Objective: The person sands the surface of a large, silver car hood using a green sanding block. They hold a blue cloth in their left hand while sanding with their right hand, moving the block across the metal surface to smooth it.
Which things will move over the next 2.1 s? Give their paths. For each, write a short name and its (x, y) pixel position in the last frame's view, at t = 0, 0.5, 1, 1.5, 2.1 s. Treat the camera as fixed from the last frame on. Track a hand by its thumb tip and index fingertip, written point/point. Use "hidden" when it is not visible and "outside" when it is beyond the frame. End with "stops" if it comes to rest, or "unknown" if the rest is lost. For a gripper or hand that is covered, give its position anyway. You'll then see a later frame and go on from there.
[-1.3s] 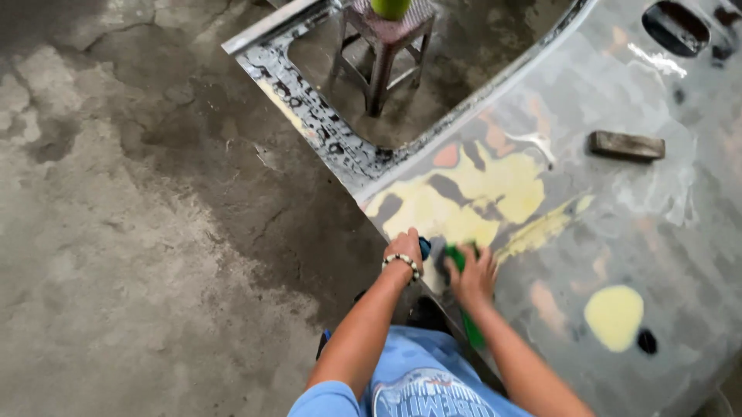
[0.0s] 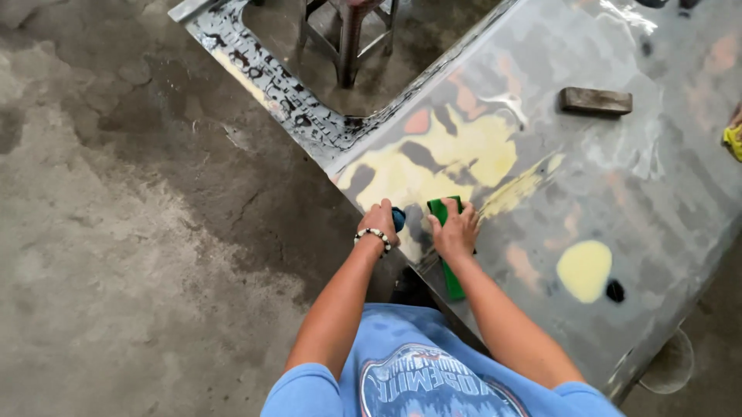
green sanding block: (446, 246) (446, 256) (434, 276) (440, 261) (434, 239)
right hand: (430, 220)/(443, 205) (426, 230)/(440, 213) (416, 248)/(425, 228) (417, 236)/(427, 216) (414, 220)/(423, 201)

